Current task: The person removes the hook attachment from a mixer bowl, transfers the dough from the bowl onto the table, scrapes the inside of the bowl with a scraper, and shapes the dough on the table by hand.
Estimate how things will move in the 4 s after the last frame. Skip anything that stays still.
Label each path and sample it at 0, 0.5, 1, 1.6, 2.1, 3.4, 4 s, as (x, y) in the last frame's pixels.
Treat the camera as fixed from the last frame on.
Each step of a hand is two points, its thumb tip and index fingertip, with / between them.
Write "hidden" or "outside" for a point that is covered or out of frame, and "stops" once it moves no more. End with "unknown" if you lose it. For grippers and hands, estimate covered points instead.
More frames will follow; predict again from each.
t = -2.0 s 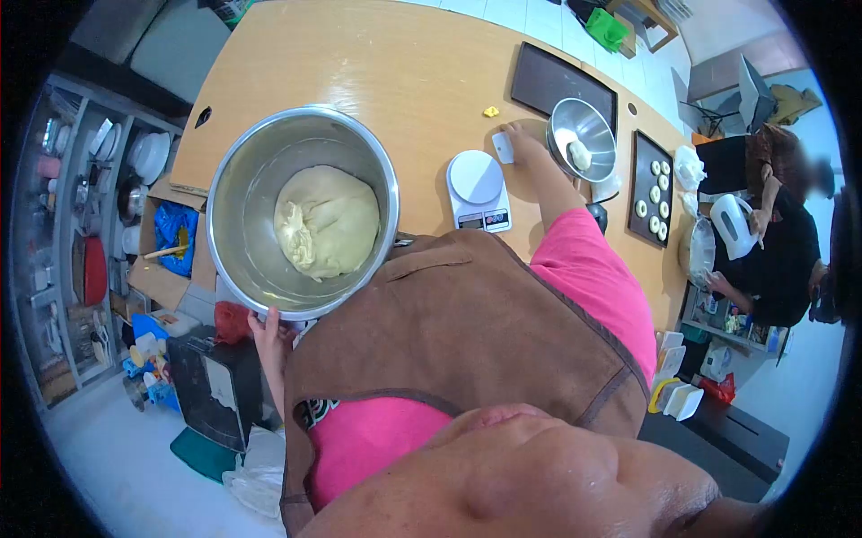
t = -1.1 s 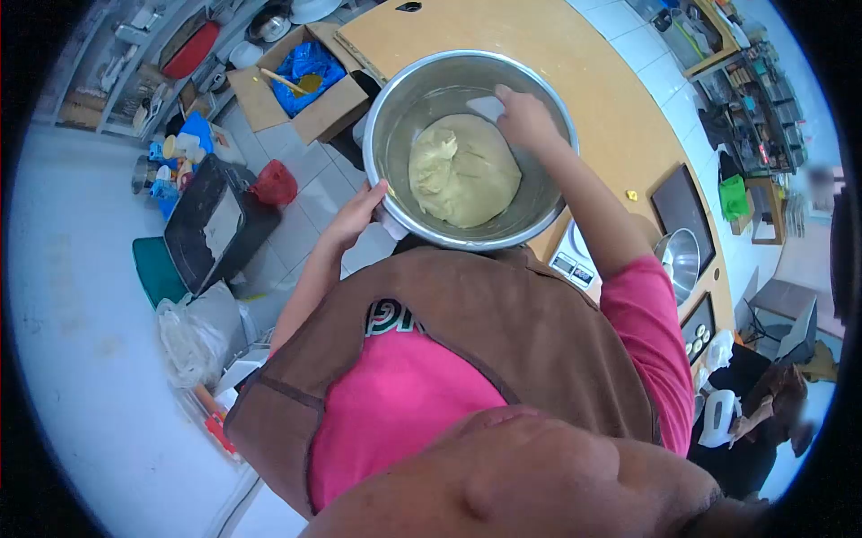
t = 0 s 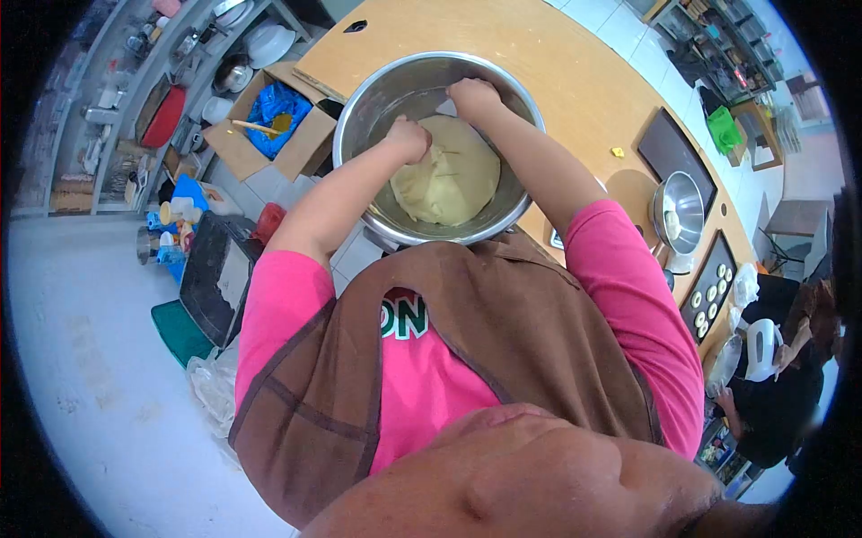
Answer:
pale yellow dough mass: (446, 169) (437, 168) (423, 170) (422, 172) (424, 153) (430, 165) (427, 166)
white plastic dough scraper: (448, 106) (463, 94) (427, 100) (370, 144) (394, 213) (476, 131) hidden
left hand: (414, 169)/(412, 149) (357, 134)/(336, 105) (350, 145)/(343, 104) (352, 139)/(347, 102) stops
right hand: (464, 101)/(455, 93) (470, 106)/(468, 99) (438, 98)/(441, 91) (383, 132)/(374, 127) (393, 197)/(389, 197) (457, 114)/(457, 115) (461, 109)/(460, 106)

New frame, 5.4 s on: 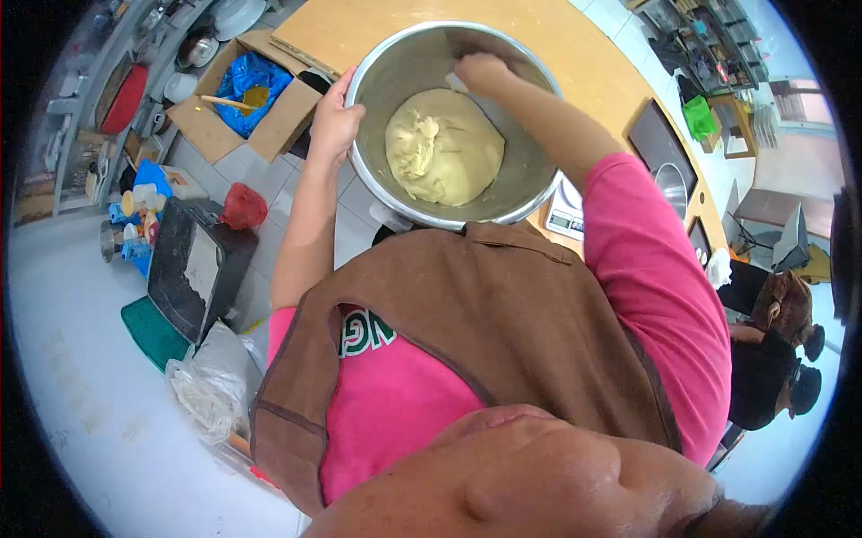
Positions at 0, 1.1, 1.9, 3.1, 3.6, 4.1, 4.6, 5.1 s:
large steel mixer bowl: (454, 125) (456, 123) (458, 123) (456, 119) (456, 111) (456, 116) (449, 104) (448, 94)
pale yellow dough mass: (444, 147) (441, 147) (441, 150) (442, 141) (436, 156) (441, 144) (443, 146) (426, 150)
white plastic dough scraper: (457, 82) (454, 89) (493, 68) (466, 77) (383, 125) (452, 88) (448, 107) (444, 123)
right hand: (471, 81)/(465, 76) (478, 100)/(475, 95) (507, 72)/(508, 65) (482, 82)/(480, 78) (403, 116)/(394, 117) (479, 91)/(470, 86) (446, 103)/(446, 107) (397, 127)/(386, 138)

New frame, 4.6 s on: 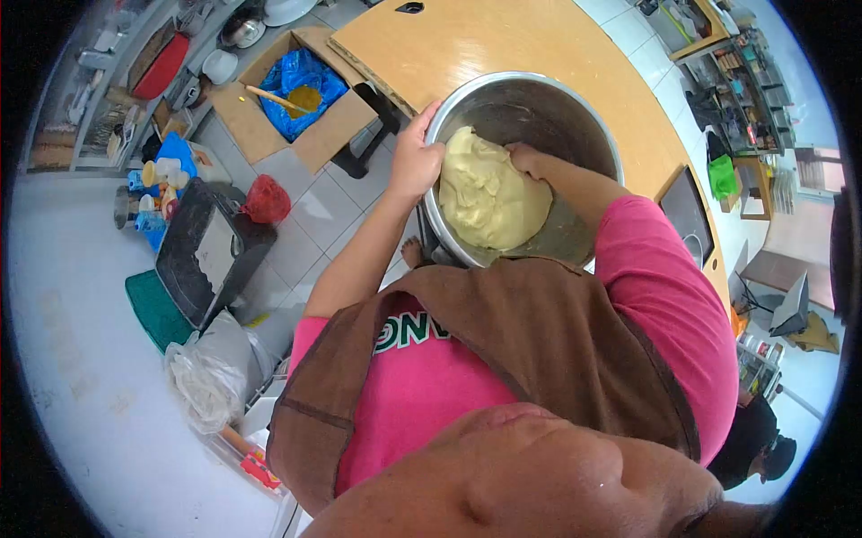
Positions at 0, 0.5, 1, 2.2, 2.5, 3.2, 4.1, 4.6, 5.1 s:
large steel mixer bowl: (523, 172) (524, 163) (520, 171) (507, 205) (515, 210) (534, 218) (548, 207) (513, 209) (510, 206)
pale yellow dough mass: (492, 192) (479, 199) (484, 201) (518, 210) (473, 237) (505, 240) (499, 227) (483, 235) (484, 226)
white plastic dough scraper: (511, 164) (501, 175) hidden hidden (490, 208) (564, 214) hidden hidden hidden
left hand: (440, 142)/(440, 101) (441, 139)/(441, 98) (437, 142)/(437, 102) (427, 157)/(436, 111) (437, 158)/(448, 111) (461, 183)/(463, 127) (489, 180)/(493, 130) (472, 180)/(482, 134) (465, 171)/(467, 125)
right hand: (503, 151)/(500, 153) (456, 170)/(442, 179) (470, 175)/(451, 183) (537, 200)/(535, 168) (509, 232)/(509, 231) (578, 225)/(574, 213) (502, 196)/(493, 193) (453, 217)/(438, 223) (467, 196)/(450, 200)

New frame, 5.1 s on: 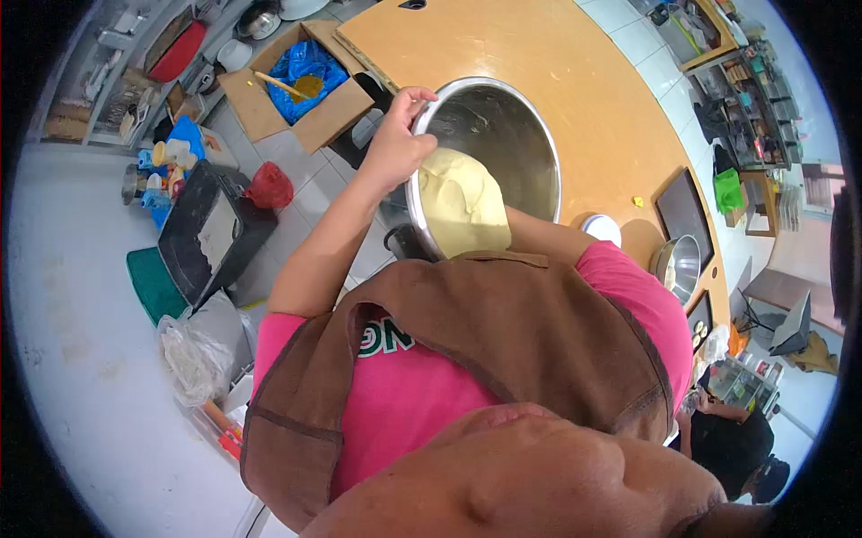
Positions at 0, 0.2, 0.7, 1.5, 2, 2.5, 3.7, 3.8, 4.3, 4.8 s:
large steel mixer bowl: (477, 172) (481, 173) (500, 175) (513, 162) (541, 161) (554, 144) (533, 154) (537, 151) (551, 152) (548, 150)
pale yellow dough mass: (462, 203) (467, 201) (472, 203) (546, 160) (573, 153) (553, 146) (587, 129) (586, 126) (620, 120) (620, 120)
white plastic dough scraper: hidden hidden hidden hidden hidden hidden hidden hidden (655, 81) (554, 117)
left hand: (433, 138)/(436, 95) (430, 137)/(432, 94) (444, 136)/(425, 132) (507, 99)/(481, 105) (555, 89)/(538, 88) (563, 101)/(552, 97) (547, 88)/(531, 84) (555, 86)/(538, 84) (569, 88)/(554, 84) (575, 92)/(560, 89)
right hand: (446, 173)/(429, 176) (461, 165)/(443, 166) (467, 166)/(452, 162) (529, 151)/(528, 142) (547, 139)/(547, 128) (543, 122)/(544, 117) (611, 125)/(600, 121) (612, 123)/(603, 119) (648, 69)/(667, 58) (562, 119)/(549, 106)

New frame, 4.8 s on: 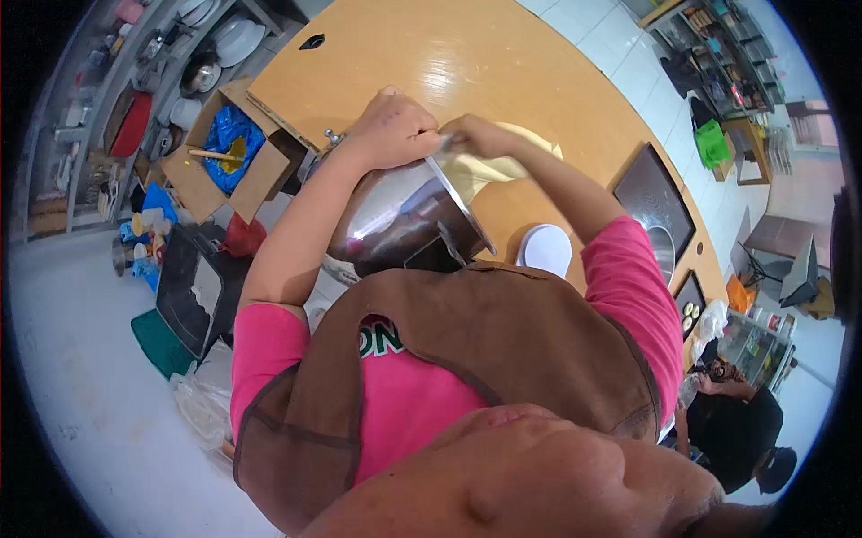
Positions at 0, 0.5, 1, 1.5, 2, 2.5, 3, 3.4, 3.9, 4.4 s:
pale yellow dough mass: (498, 155) (498, 155) (498, 155) (498, 155) (498, 155) (498, 155) (481, 160) (480, 166) (504, 159) (508, 152)
white plastic dough scraper: (446, 145) (489, 126) (528, 109) (564, 96) (544, 110) (525, 125) (507, 139) (488, 157) (501, 136) (512, 120)
left hand: (428, 133)/(412, 134) (429, 136)/(415, 141) (433, 133)/(418, 138) (435, 132)/(417, 134) (435, 134)/(417, 133) (432, 133)/(415, 134) (410, 133)/(393, 132) (422, 130)/(404, 129) (447, 136)/(428, 138) (407, 148)/(390, 146)
right hand: (454, 146)/(439, 133) (421, 216)/(407, 209) (430, 211)/(416, 210) (555, 89)/(557, 85) (379, 248)/(367, 232) (404, 205)/(398, 191) (511, 123)/(512, 117) (493, 148)/(485, 132) (403, 211)/(397, 205) (512, 111)/(517, 96)

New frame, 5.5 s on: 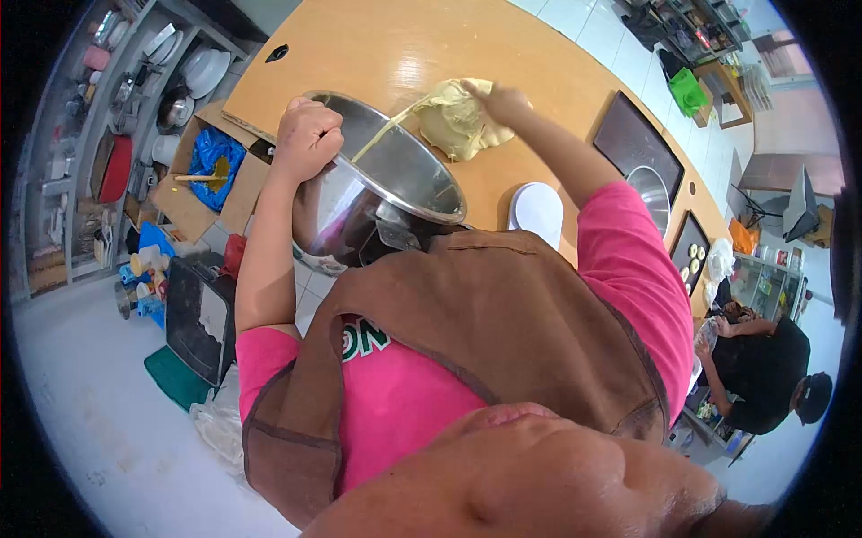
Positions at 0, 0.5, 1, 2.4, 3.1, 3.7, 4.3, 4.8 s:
large steel mixer bowl: (377, 184) (365, 186) (365, 184) (339, 212) (306, 278) (296, 263) (289, 263) (286, 251)
white plastic dough scraper: (474, 91) (546, 62) hidden (518, 171) hidden hidden (390, 129) (437, 87)
left hand: (336, 128)/(320, 132) (328, 143)/(313, 144) (356, 130)/(339, 132) (299, 208)/(286, 212) (250, 271)/(231, 266) (208, 171)/(242, 175) (215, 199)/(237, 165) (217, 183)/(228, 165)
right hand: (499, 94)/(466, 68) (547, 69)/(529, 27) (359, 204)/(352, 199) (514, 157)/(508, 145) (339, 314)/(327, 307) (325, 339)/(320, 332) (391, 127)/(392, 107) (452, 92)/(443, 84)

